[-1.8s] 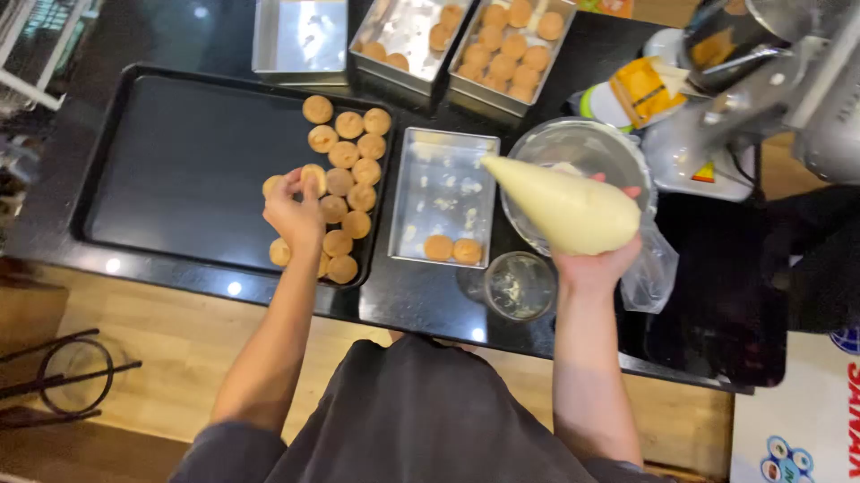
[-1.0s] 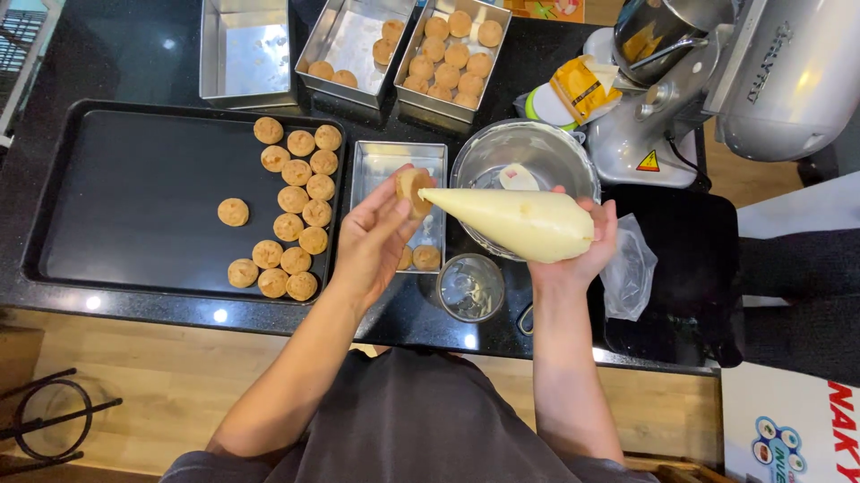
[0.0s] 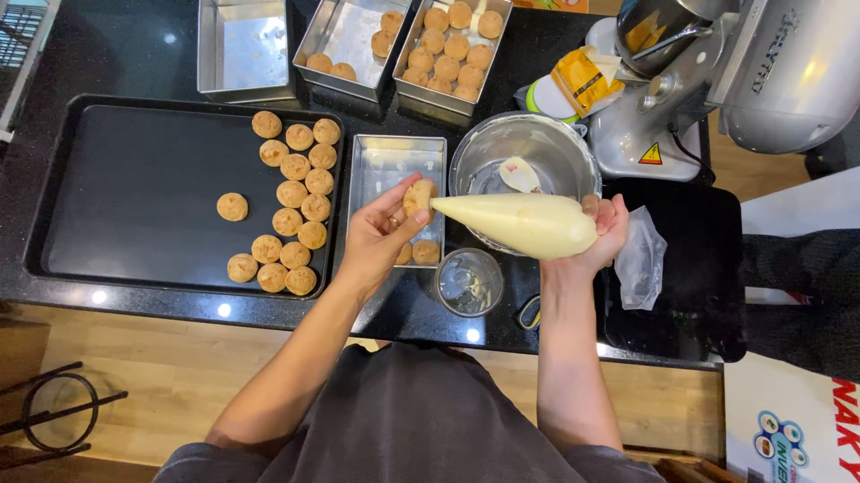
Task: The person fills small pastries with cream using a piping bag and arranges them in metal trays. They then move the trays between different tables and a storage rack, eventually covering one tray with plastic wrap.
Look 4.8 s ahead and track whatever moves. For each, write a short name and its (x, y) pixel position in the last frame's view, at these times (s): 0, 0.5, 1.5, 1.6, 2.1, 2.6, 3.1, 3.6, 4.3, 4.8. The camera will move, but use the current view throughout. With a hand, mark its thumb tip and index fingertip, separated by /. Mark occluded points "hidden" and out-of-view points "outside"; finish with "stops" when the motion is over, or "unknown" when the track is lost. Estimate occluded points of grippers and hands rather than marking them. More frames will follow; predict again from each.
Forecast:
piping bag of cream: (528, 223) (527, 224) (524, 227) (525, 228) (526, 227) (547, 227) (575, 235) (588, 222) (573, 222) (570, 224)
small round golden pastry: (419, 199) (422, 199) (423, 208) (424, 208) (425, 210) (426, 207) (376, 252) stops
left hand: (425, 215)/(421, 175) (426, 215)/(422, 175) (426, 221)/(421, 184) (426, 222)/(423, 185) (420, 214)/(421, 184) (409, 199)/(422, 184) (375, 259)/(379, 251) (306, 187)/(301, 177) (306, 168)/(290, 155) (315, 141)/(307, 127)
right hand: (621, 201)/(600, 233) (618, 202)/(598, 232) (615, 208)/(596, 230) (616, 205)/(598, 231) (619, 211)/(598, 232) (639, 229)/(619, 244) (667, 236)/(645, 246) (652, 224)/(654, 230) (636, 221)/(634, 232) (628, 220)/(626, 234)

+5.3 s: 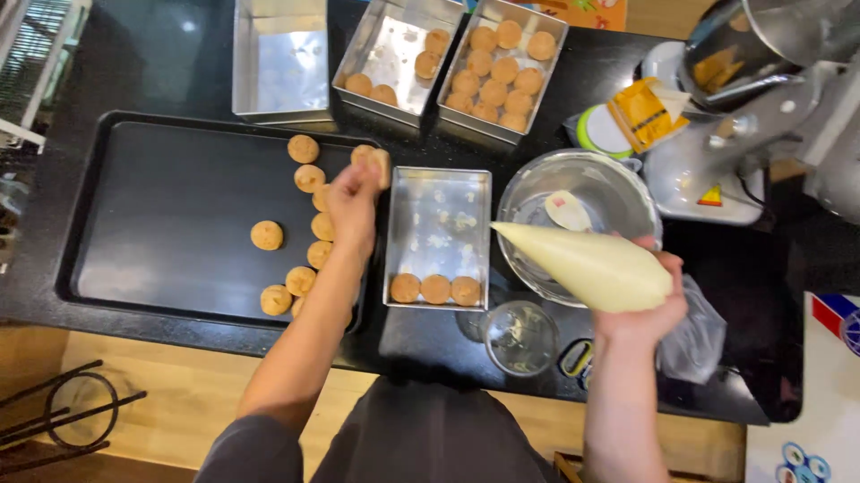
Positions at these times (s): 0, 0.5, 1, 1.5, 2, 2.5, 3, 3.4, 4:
piping bag of cream: (594, 266) (579, 266) (592, 286) (586, 282) (580, 282) (580, 285) (574, 277) (568, 277) (567, 280)
small round golden pastry: (376, 168) (487, 249) (496, 272) (491, 271) (486, 268) (484, 267) (483, 267) (478, 268) (478, 273)
left hand: (373, 169)/(372, 162) (458, 244)/(472, 215) (487, 275)/(485, 234) (483, 274)/(483, 235) (480, 273)/(480, 236) (480, 273)/(480, 237) (474, 272)/(474, 234) (465, 265)/(472, 235) (468, 272)/(474, 240)
right hand: (668, 262)/(665, 269) (679, 261)/(665, 287) (715, 266)/(688, 311) (704, 264)/(677, 301) (695, 261)/(669, 300) (692, 261)/(667, 299) (684, 269)/(661, 293) (673, 270)/(649, 294) (674, 265)/(652, 288)

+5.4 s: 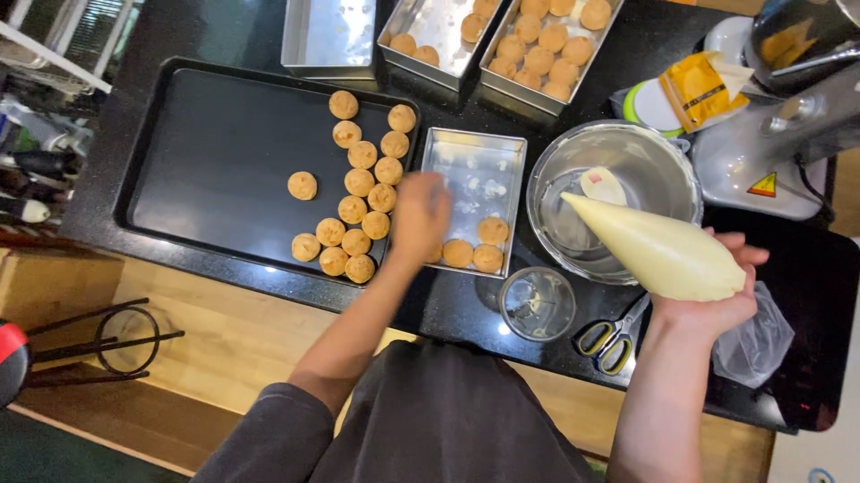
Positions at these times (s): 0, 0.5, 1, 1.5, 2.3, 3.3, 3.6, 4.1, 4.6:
piping bag of cream: (662, 251) (664, 250) (621, 242) (612, 247) (604, 249) (604, 250) (598, 244) (592, 256) (588, 244)
small round golden pastry: (388, 170) (392, 164) (405, 160) (509, 215) (506, 218) (505, 220) (501, 223) (498, 228) (494, 225)
left hand: (444, 193)/(439, 179) (389, 166)/(392, 172) (405, 157)/(403, 146) (480, 213)/(498, 183) (493, 220)/(500, 189) (489, 222)/(500, 196) (491, 229)/(497, 201) (491, 233)/(496, 205) (487, 227)/(495, 201)
right hand: (747, 263)/(759, 266) (748, 267)/(768, 272) (714, 244)/(709, 267) (767, 245)/(717, 279) (760, 223)/(711, 268) (759, 233)/(704, 265) (729, 246)/(692, 258) (731, 229)/(688, 266) (710, 245)/(682, 260)

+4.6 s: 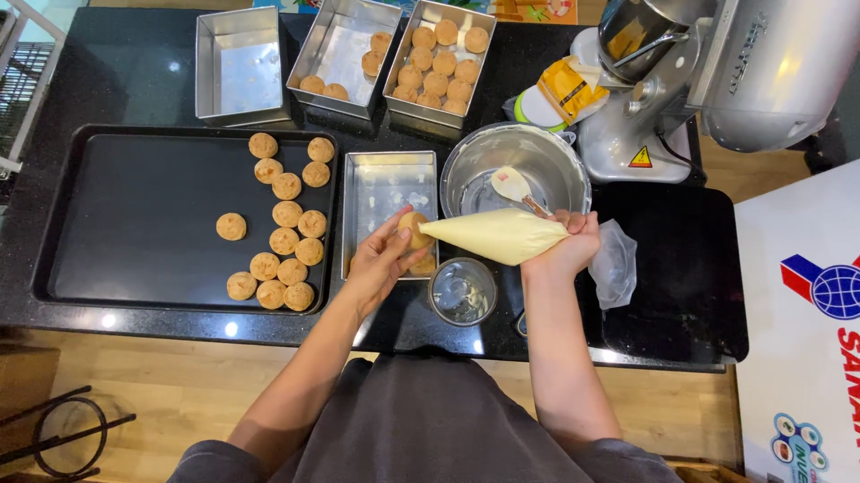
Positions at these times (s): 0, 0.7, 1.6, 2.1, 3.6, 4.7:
piping bag of cream: (501, 235) (558, 238) (581, 253) (533, 227) stops
small round golden pastry: (414, 229) (398, 241) (395, 234) stops
small round golden pastry: (316, 174) (316, 174) (314, 167) (387, 180) (432, 211) (439, 214)
left hand: (406, 231)/(413, 209) (402, 238)/(390, 223) (315, 169)/(313, 156) (378, 187)/(381, 166) (431, 220)/(435, 190) (434, 218)/(439, 193)
right hand: (596, 216)/(575, 231) (636, 240)/(622, 246) (646, 251)/(650, 258) (601, 220)/(605, 222) (641, 184)/(610, 221) (640, 196)/(612, 226)

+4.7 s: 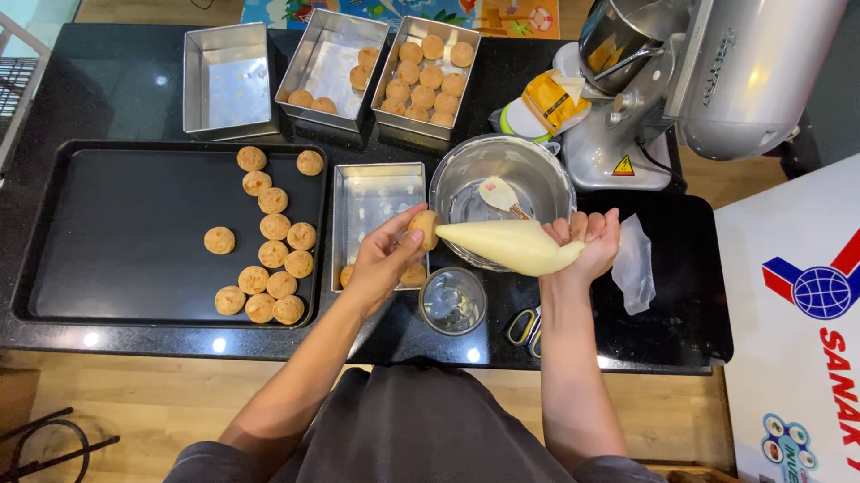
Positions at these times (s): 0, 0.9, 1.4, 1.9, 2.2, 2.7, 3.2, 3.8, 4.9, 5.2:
piping bag of cream: (513, 246) (538, 234) (540, 237) (553, 169) (527, 169) (572, 143) (578, 189) (560, 183) (597, 234) (583, 230)
small round golden pastry: (423, 229) (393, 226) (353, 249) stops
left hand: (419, 234)/(425, 208) (379, 223)/(391, 220) (359, 260)/(357, 246) (539, 203)/(526, 115) (569, 90)/(588, 101) (603, 142)/(598, 127) (550, 220)/(580, 159) (567, 194)/(575, 183) (448, 172)/(441, 153) (301, 172)/(308, 147)
right hand: (620, 210)/(593, 239) (621, 229)/(605, 244) (629, 232)/(612, 251) (563, 143)/(544, 130) (552, 129)/(537, 132) (543, 154)/(563, 123) (638, 181)/(608, 174) (634, 177)/(614, 165) (650, 246)/(646, 234) (626, 236)/(631, 227)

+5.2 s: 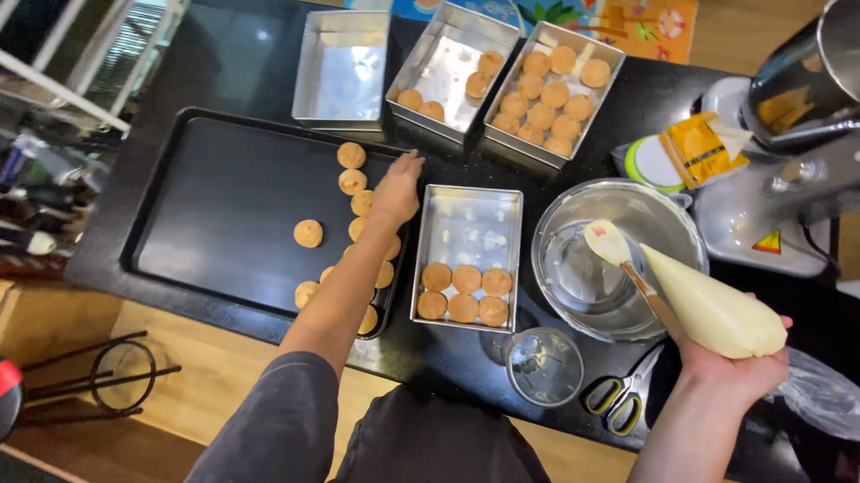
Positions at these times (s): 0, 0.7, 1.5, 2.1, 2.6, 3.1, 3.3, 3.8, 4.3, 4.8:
piping bag of cream: (716, 310) (700, 317) (715, 300) (708, 306) (699, 305) (696, 304) (695, 304) (695, 305) (691, 305) (683, 301)
small round golden pastry: (410, 162) (406, 188) (573, 226) (608, 265) (603, 269) (603, 268) (602, 267) (601, 267) (596, 265) (590, 268)
left hand: (409, 183)/(422, 158) (408, 196)/(409, 175) (560, 231)/(567, 211) (598, 285)/(599, 242) (598, 290)/(602, 246) (598, 286)/(600, 245) (596, 286)/(599, 244) (595, 285)/(597, 245) (589, 283)/(593, 243) (584, 279)/(588, 243)
right hand: (773, 332)/(787, 327) (785, 355)/(772, 329) (811, 338)/(808, 321) (842, 340)/(802, 358) (837, 327)/(790, 334) (835, 323)/(790, 338) (835, 323)/(786, 343) (829, 321)/(782, 343) (829, 322)/(782, 344) (814, 330)/(772, 338)

